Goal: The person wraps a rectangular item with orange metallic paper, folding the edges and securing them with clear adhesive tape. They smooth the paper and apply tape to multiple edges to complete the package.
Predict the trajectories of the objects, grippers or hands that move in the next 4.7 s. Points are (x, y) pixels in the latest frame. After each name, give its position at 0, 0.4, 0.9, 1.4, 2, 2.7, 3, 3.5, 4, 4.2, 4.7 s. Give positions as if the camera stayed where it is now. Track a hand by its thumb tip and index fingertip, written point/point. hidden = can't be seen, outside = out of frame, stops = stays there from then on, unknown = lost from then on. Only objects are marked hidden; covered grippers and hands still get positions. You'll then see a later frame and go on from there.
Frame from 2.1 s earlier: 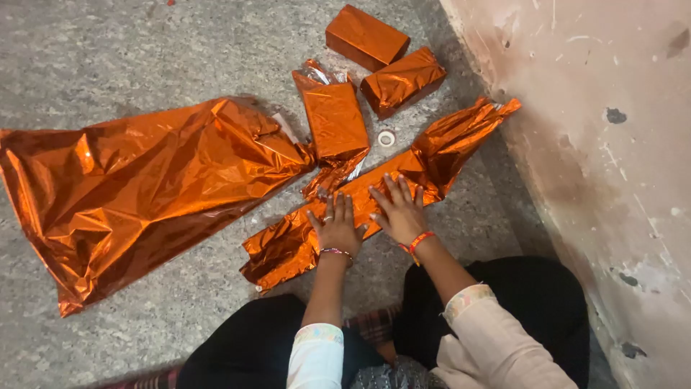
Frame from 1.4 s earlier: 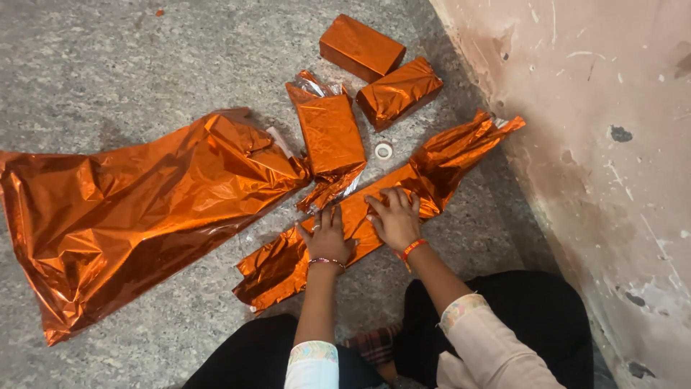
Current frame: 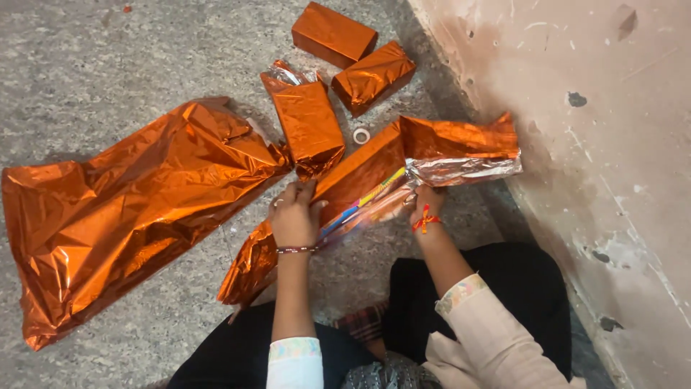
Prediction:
long box in orange metallic wrapping paper: (367, 189) (361, 187) (347, 194) (341, 199) (373, 226) (388, 232) (378, 225) (347, 148) (300, 144) (307, 140) (275, 137)
flat orange-wrapped package with open ends: (307, 122) (307, 122) (307, 122) (307, 122) (307, 122) (316, 114) (303, 96) (298, 101) stops
left hand: (324, 203)/(314, 180) (312, 202)/(304, 182) (374, 249)/(342, 216) (309, 221)/(304, 212) (355, 229)/(345, 224) (357, 240)/(353, 233) (353, 230)/(350, 219) (291, 197)/(280, 194) (266, 194)/(257, 192) (265, 192)/(254, 196) (248, 191)/(238, 198)
right hand: (420, 182)/(430, 169) (436, 165)/(424, 175) (416, 167)/(424, 151) (359, 203)/(358, 180) (411, 168)/(439, 154) (342, 193)/(344, 155) (315, 134)/(312, 111) (458, 119)/(459, 111) (438, 177)/(439, 172) (429, 195)/(434, 188) (365, 222)/(362, 199)

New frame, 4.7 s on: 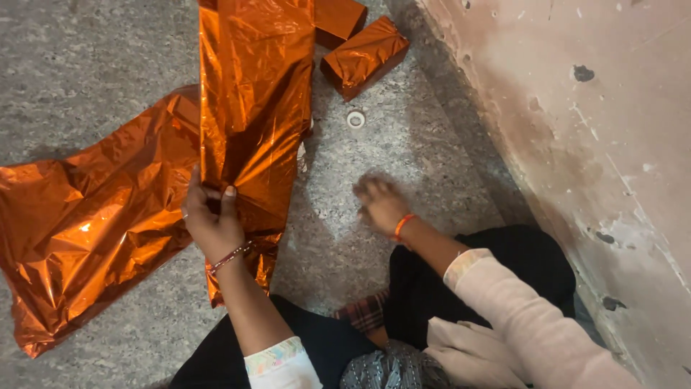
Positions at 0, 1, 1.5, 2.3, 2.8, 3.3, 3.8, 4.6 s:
long box in orange metallic wrapping paper: (255, 130) (360, 183) (356, 183) (362, 180) (355, 170) stops
small roll of clear tape: (355, 119) (355, 119) (355, 119) (342, 149) (359, 210) (353, 217) (350, 220) (355, 220)
left hand: (230, 189)/(219, 197) (320, 206)/(315, 199) (315, 189)/(316, 179) (342, 189)/(345, 164) (347, 215)/(352, 189) (340, 217)/(343, 199) (335, 216)/(336, 204) (341, 218)/(340, 204)
right hand: (359, 212)/(355, 188) (438, 124)/(469, 109) (359, 135)/(355, 117) (350, 157)/(350, 152) (375, 222)/(367, 202) (374, 226)/(363, 210) (368, 226)/(357, 213) (371, 230)/(360, 217)

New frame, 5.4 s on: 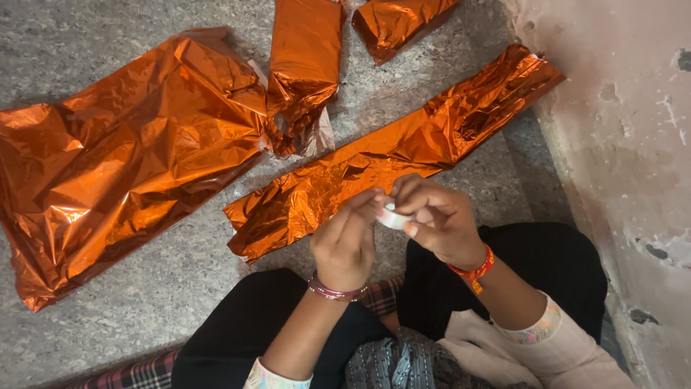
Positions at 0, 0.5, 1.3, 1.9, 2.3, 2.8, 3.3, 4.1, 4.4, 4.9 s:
small roll of clear tape: (393, 217) (397, 216) (396, 192) (383, 194) (392, 192) (380, 185) (382, 194) (342, 199) (331, 188) hidden
left hand: (372, 205)/(378, 198) (383, 206)/(382, 190) (385, 211)/(384, 202) (334, 181)/(342, 181) (337, 176)/(339, 173) (325, 166)/(348, 190) (356, 178)/(363, 185) (318, 166)/(321, 164) (311, 165)/(313, 159) (312, 165)/(310, 166)
right hand: (404, 227)/(401, 219) (403, 226)/(402, 217) (391, 222)/(399, 197) (398, 205)/(393, 198) (407, 184)/(396, 188) (379, 190)/(375, 166) (382, 202)/(374, 176) (351, 205)/(335, 182) (334, 191)/(321, 171) (328, 192)/(319, 169)

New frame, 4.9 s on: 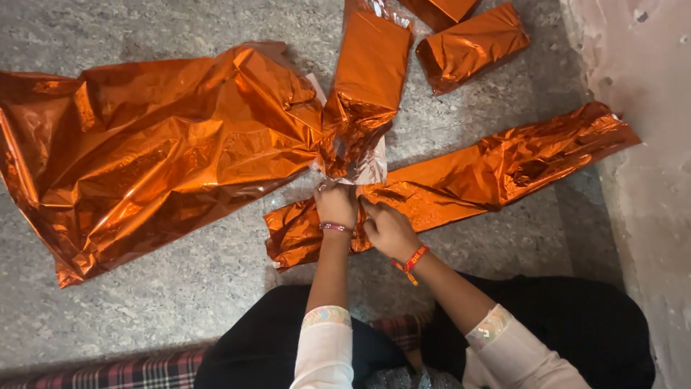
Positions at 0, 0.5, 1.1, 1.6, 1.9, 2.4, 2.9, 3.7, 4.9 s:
long box in orange metallic wrapping paper: (443, 189) (442, 190) (438, 192) (436, 191) (430, 189) (419, 169) stops
small roll of clear tape: hidden hidden (369, 226) (369, 223) (367, 220) (361, 213) (357, 211) (351, 208) (350, 207)
left hand: (351, 189)/(350, 189) (359, 176)/(347, 160) (348, 184)/(341, 187) (388, 225)/(366, 227) (387, 232)/(366, 223) (375, 229)/(361, 218) (370, 225)/(357, 210) (360, 221)/(350, 204) (356, 220)/(348, 204)
right hand: (368, 222)/(361, 198) (368, 227)/(360, 196) (357, 233)/(366, 194) (389, 227)/(387, 203) (437, 224)/(440, 218) (504, 209)/(517, 198) (509, 207)/(511, 201) (512, 203)/(510, 187) (507, 197)/(513, 184)

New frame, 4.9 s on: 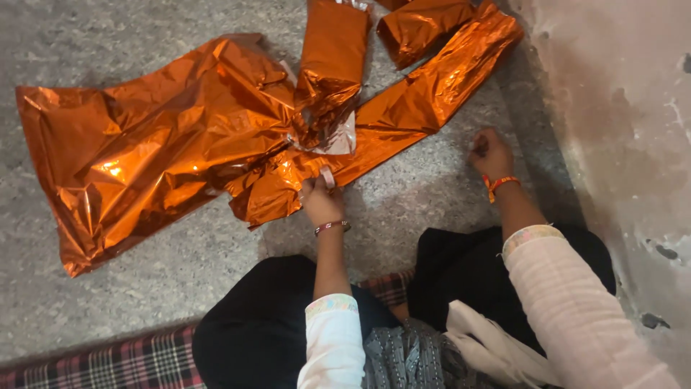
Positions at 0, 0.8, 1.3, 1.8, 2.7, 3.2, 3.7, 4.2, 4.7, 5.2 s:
long box in orange metallic wrapping paper: (383, 128) (387, 125) (386, 127) (390, 129) (389, 138) (388, 143) (385, 145) (403, 128) (313, 121) (382, 148)
small roll of clear tape: (327, 177) (329, 178) (330, 179) (370, 171) (422, 170) (415, 149) (448, 153) (446, 141) (436, 144) (403, 163)
left hand: (334, 189)/(325, 174) (338, 188)/(328, 183) (340, 188)/(330, 182) (375, 182)/(370, 175) (361, 186)/(367, 166) (375, 178)/(367, 151) (356, 170)/(325, 162) (375, 161)/(341, 148) (348, 161)/(334, 160) (407, 179)/(404, 175)
right hand: (472, 152)/(475, 139) (328, 160)/(323, 156) (346, 159)/(341, 153) (392, 167)/(385, 166) (420, 171)/(422, 171) (419, 151)/(420, 148) (455, 151)/(453, 151) (465, 143)/(449, 134) (446, 151)/(433, 147) (415, 162)/(409, 160)

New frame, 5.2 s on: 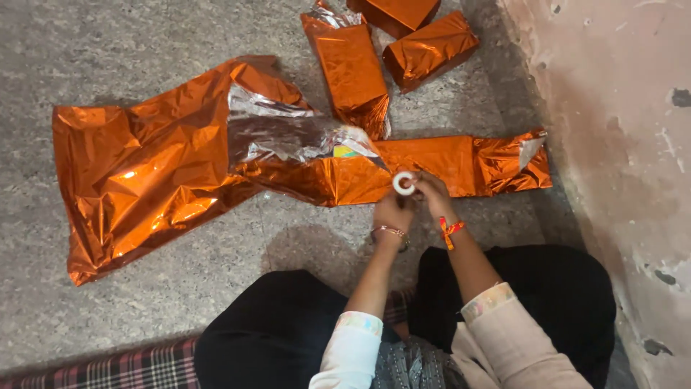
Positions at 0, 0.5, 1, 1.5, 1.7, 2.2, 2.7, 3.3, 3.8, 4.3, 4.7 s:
long box in orange metallic wrapping paper: (383, 168) (389, 164) (380, 169) (385, 162) (390, 159) stops
small roll of clear tape: (404, 183) (404, 184) (406, 177) (381, 187) (384, 188) (377, 200) stops
left hand: (407, 199)/(404, 194) (374, 140)/(377, 133) (351, 218)/(346, 198) (357, 207)/(359, 195) (366, 209)/(366, 198) (368, 211)/(368, 195) (359, 193)/(363, 193) (365, 187)/(363, 191) (370, 191)/(362, 193) (366, 190)/(363, 190) (363, 194)/(363, 193)
right hand: (415, 182)/(409, 180) (418, 184)/(410, 185) (418, 181)/(414, 180) (385, 195)/(385, 190) (386, 195)/(386, 187) (380, 201)/(380, 196) (376, 204)/(376, 196) stops

